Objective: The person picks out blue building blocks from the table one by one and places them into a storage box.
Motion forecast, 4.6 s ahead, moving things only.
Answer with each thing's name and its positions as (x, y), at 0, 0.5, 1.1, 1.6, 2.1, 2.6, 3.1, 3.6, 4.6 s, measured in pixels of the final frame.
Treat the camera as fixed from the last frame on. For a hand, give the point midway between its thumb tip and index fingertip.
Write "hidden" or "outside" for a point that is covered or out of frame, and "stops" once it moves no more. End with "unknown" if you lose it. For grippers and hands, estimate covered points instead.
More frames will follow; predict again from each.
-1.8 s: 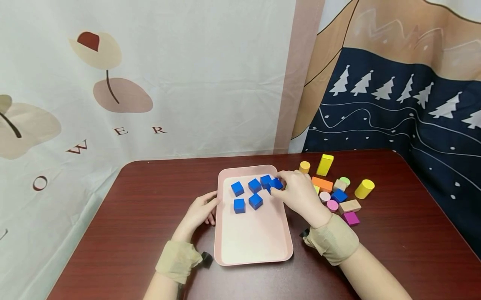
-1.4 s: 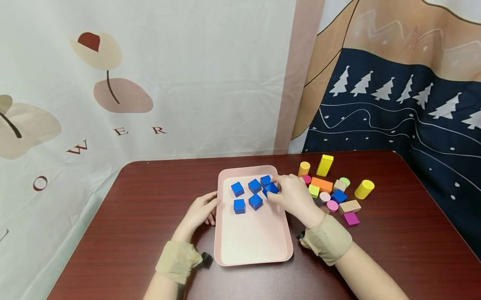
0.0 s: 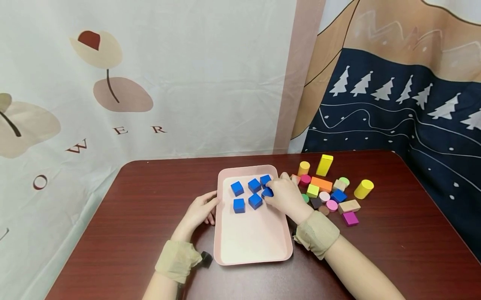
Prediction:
right hand: (258, 194) (259, 195) (258, 193) (262, 187) (276, 180) (298, 174) (315, 179) (327, 187) (329, 194)

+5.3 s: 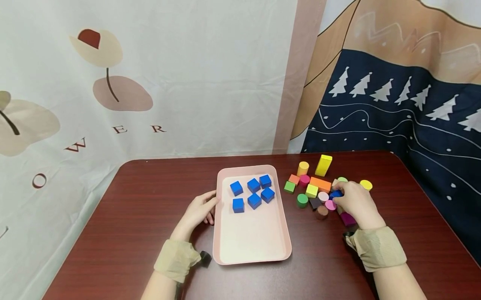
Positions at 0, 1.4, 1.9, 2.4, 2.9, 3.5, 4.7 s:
blue cube block: (336, 195) (334, 190) (330, 188) (321, 184) (309, 183) (284, 182) (247, 202)
right hand: (327, 195) (325, 189) (320, 185) (312, 182) (299, 181) (274, 181) (235, 205)

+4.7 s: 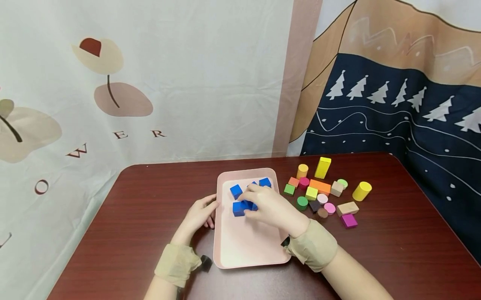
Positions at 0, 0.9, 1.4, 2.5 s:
blue cube block: (247, 205) (234, 227) (235, 231) (236, 231)
right hand: (234, 208) (222, 228) (224, 232) (224, 233)

